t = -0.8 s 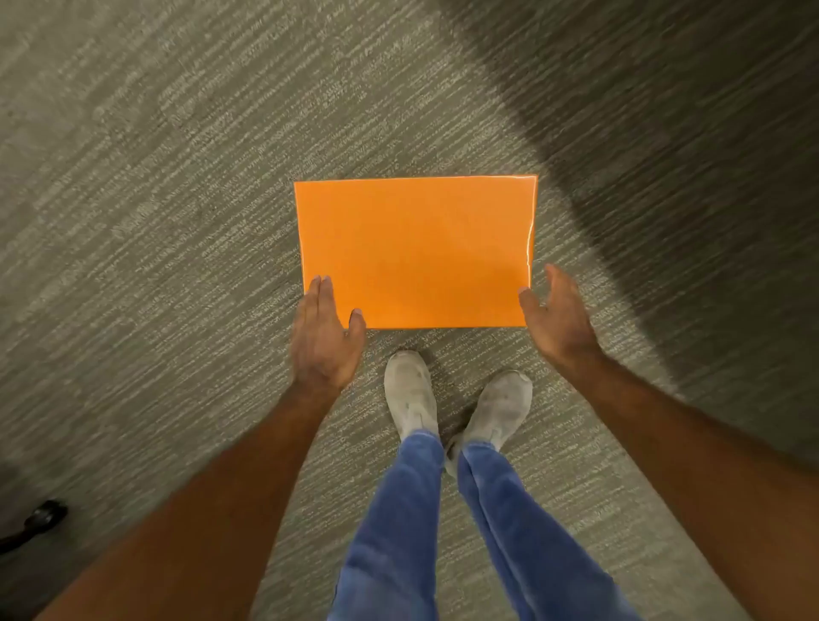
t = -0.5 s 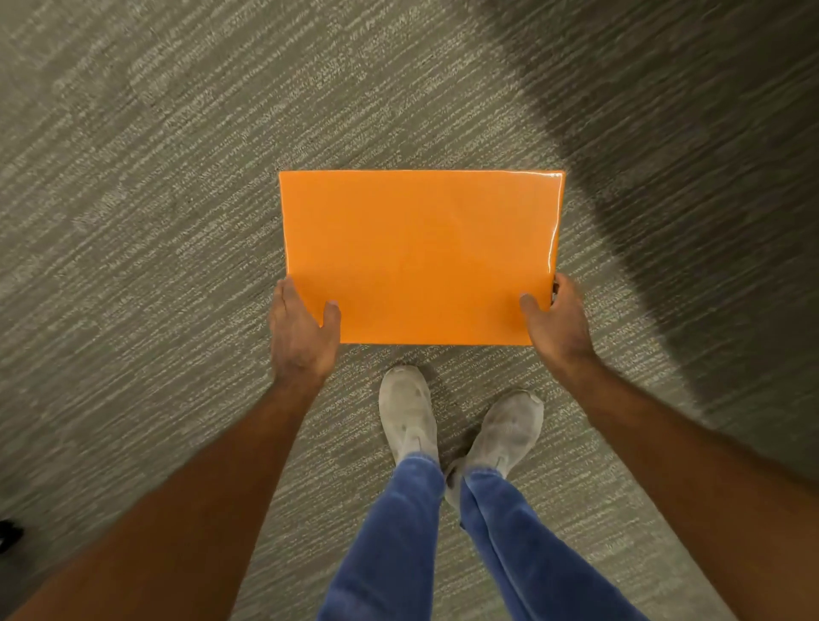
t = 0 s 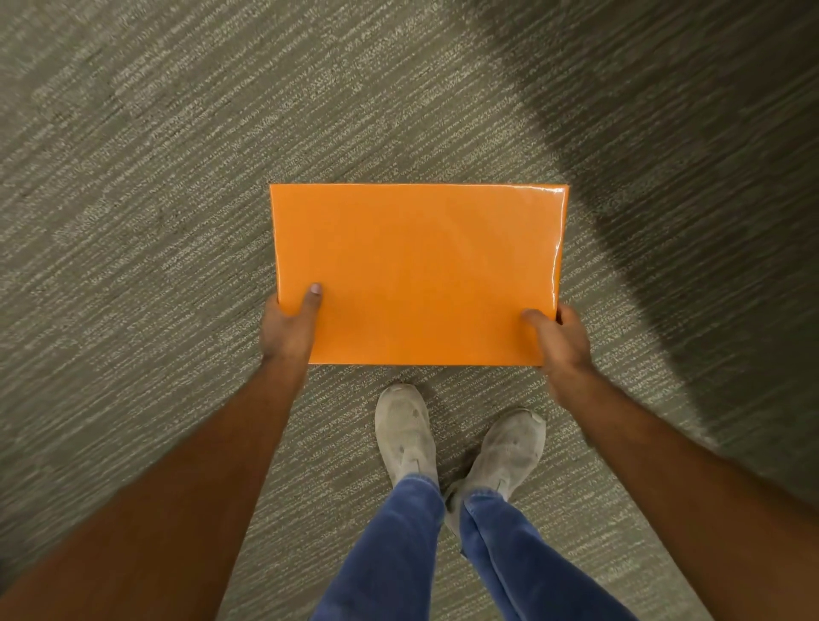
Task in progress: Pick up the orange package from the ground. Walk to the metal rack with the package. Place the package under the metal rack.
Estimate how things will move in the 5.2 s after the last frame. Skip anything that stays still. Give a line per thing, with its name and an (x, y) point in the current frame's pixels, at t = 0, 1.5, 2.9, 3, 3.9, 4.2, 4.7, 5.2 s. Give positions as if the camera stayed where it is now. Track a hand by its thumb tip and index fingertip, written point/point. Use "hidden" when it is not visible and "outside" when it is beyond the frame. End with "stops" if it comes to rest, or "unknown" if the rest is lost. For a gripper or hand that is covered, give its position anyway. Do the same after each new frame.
orange wrapped package: (420, 274) outside outside outside outside outside outside outside
left hand: (314, 284)/(296, 290) (700, 80)/(609, 126) outside outside outside outside outside outside
right hand: (525, 315)/(537, 302) outside outside outside outside outside outside outside

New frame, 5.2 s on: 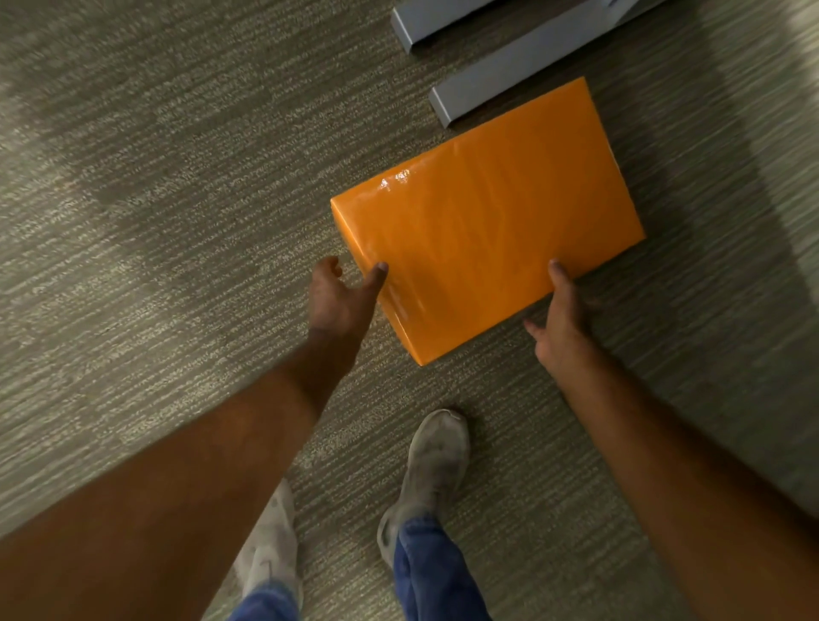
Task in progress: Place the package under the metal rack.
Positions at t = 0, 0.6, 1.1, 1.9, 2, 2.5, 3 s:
orange wrapped package: (493, 219) (490, 222) (492, 224) (530, 179) (529, 177) stops
left hand: (381, 258)/(331, 253) (393, 247)/(356, 245) (393, 252)/(363, 258) (440, 208)/(406, 217) (438, 207)/(405, 215) (435, 200)/(403, 208) (432, 217)/(385, 210)
right hand: (555, 264)/(581, 292) (526, 261)/(530, 280) (529, 271)/(529, 280) (570, 228)/(567, 238) (568, 227)/(565, 235) (565, 221)/(564, 232) (567, 228)/(575, 249)

